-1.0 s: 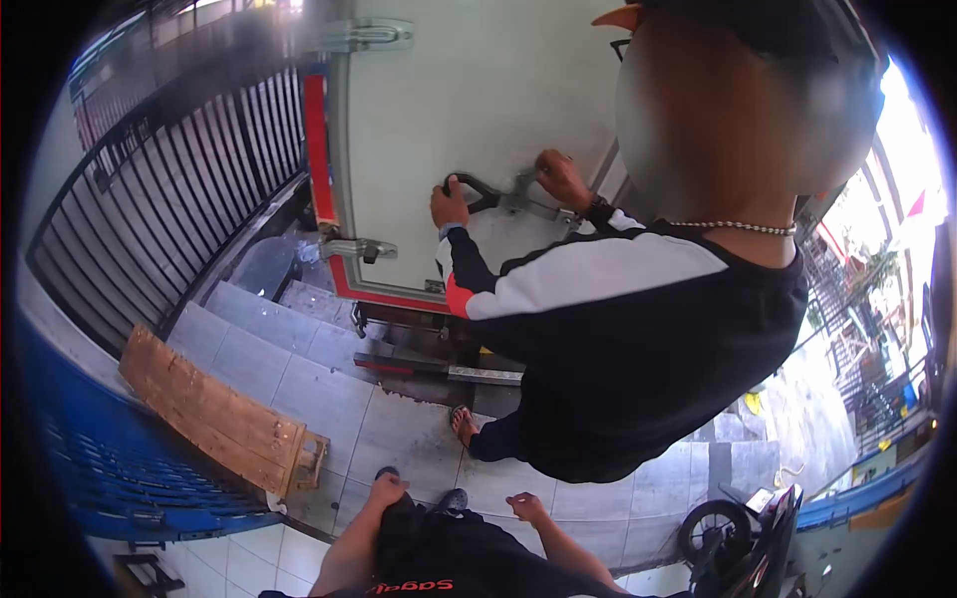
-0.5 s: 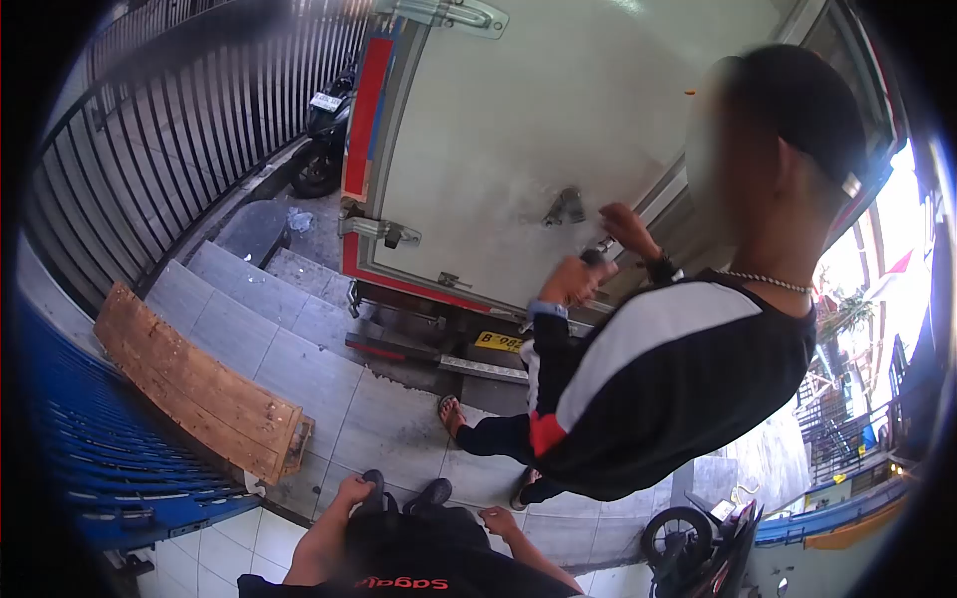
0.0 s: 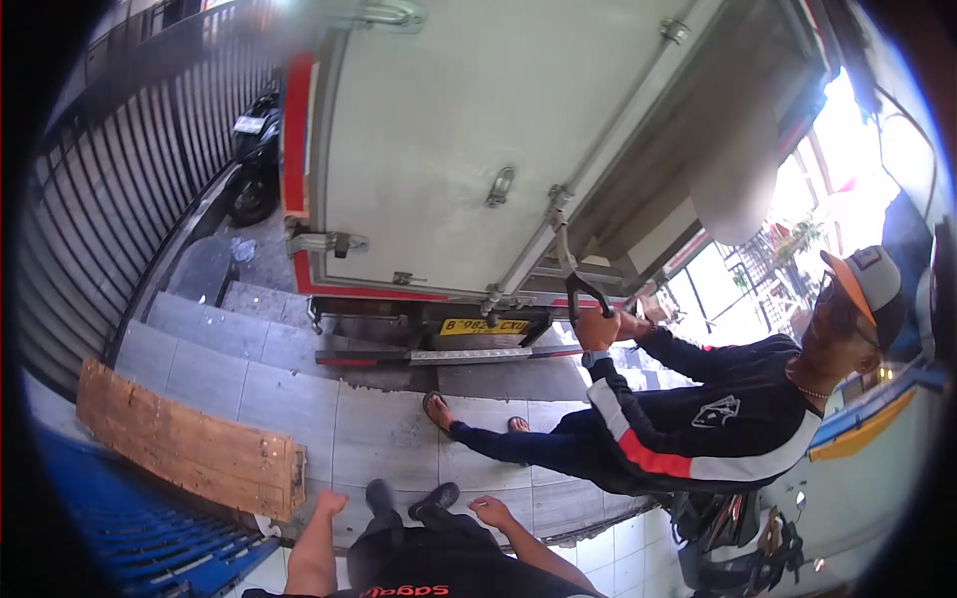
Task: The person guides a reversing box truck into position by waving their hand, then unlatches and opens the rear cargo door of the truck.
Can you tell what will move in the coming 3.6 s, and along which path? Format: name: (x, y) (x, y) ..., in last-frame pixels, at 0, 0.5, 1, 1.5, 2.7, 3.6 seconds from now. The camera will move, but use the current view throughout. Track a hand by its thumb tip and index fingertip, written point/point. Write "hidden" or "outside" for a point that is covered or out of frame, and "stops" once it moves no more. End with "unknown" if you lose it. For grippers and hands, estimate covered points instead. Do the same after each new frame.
left hand: (347, 495)/(337, 496) (385, 497)/(375, 498) (442, 578)/(431, 579) outside outside unknown
right hand: (468, 505)/(477, 502) (496, 527)/(501, 526) (556, 597)/outside (535, 584)/(535, 581) outside outside

